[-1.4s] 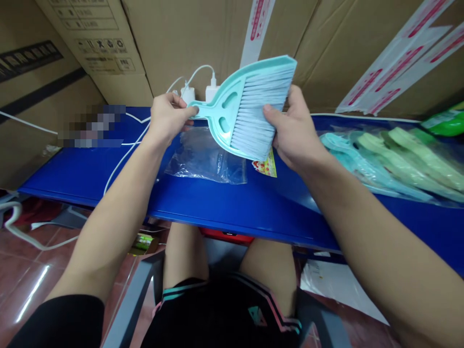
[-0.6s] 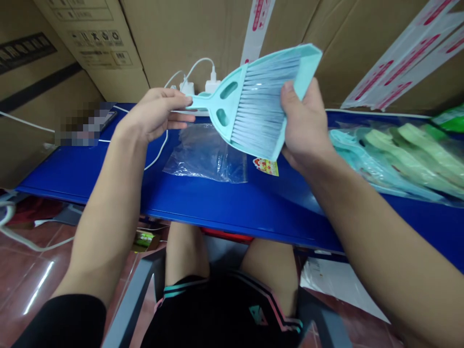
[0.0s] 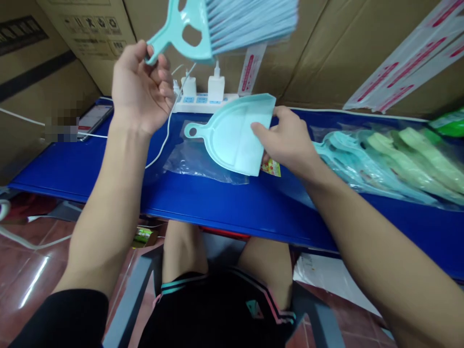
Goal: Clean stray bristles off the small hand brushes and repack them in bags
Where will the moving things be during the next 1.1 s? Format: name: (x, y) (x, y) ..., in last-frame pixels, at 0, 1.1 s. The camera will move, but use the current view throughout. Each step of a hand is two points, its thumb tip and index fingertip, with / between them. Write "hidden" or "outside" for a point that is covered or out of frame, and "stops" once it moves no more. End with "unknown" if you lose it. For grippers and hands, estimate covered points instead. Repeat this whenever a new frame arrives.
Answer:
small turquoise hand brush: (205, 21) (184, 8)
small turquoise dustpan: (233, 135) (232, 145)
left hand: (145, 46)/(163, 43) (193, 58)/(195, 68)

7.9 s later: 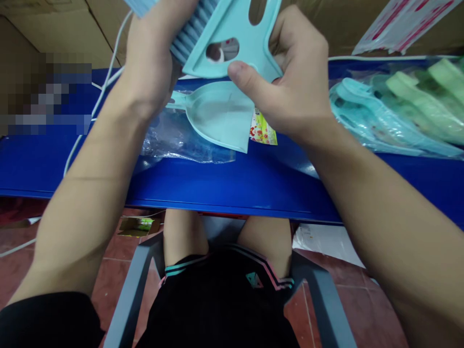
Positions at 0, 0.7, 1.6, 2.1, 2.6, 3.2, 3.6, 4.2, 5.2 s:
small turquoise hand brush: (220, 17) (213, 14) (205, 11) (206, 1) (205, 10) outside outside outside (213, 5)
right hand: (230, 66)/(261, 62) (236, 59)/(259, 57) (241, 49)/(269, 51) (237, 56)/(274, 56) (235, 52)/(271, 66) (237, 52)/(267, 68) (241, 51)/(268, 68) (246, 56)/(273, 67) (236, 64)/(263, 73)

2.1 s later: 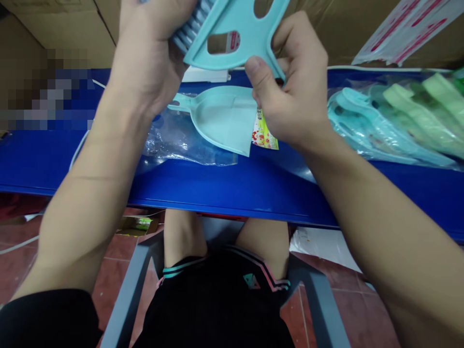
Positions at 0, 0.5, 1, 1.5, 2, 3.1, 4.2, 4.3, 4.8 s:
small turquoise hand brush: (218, 14) (216, 22) (226, 9) outside outside (224, 18) (225, 13) stops
left hand: outside (191, 7)/outside outside outside outside outside (190, 21)/outside (197, 23)/outside (198, 47)/(209, 12)
right hand: (245, 65)/(279, 67) (244, 63)/(276, 77) (246, 63)/(272, 78) (249, 62)/(274, 79) (253, 66)/(279, 78) (244, 73)/(268, 82) (253, 72)/(278, 76) (254, 73)/(281, 77) (256, 73)/(277, 80)

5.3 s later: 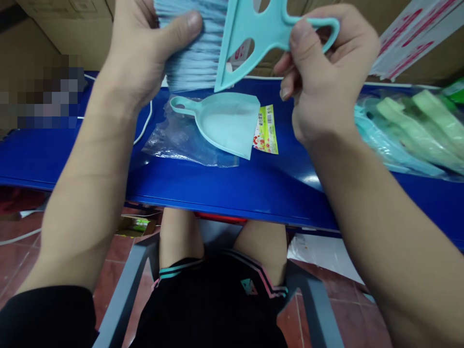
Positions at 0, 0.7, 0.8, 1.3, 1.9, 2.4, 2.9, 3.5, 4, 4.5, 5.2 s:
small turquoise hand brush: (232, 19) (251, 10) (250, 10) (251, 13) outside (249, 1) (246, 9) (246, 11) (247, 13) (241, 17) (235, 26)
left hand: (209, 37)/(214, 8) (190, 18)/(185, 24) (188, 21)/(182, 29) (191, 30)/(182, 36) (190, 28)/(175, 19) (192, 18)/(172, 35) (188, 37)/(178, 32) (187, 30)/(174, 38) outside/(173, 37) outside/(197, 30) (185, 30)/(176, 36)
right hand: (309, 20)/(295, 40) (328, 17)/(317, 31) (338, 23)/(319, 34) (327, 19)/(310, 31) (317, 5)/(309, 32) (324, 3)/(306, 32) (310, 6)/(301, 36) outside/(302, 37) (307, 7)/(311, 36) (297, 7)/(304, 39) (302, 21)/(296, 43)

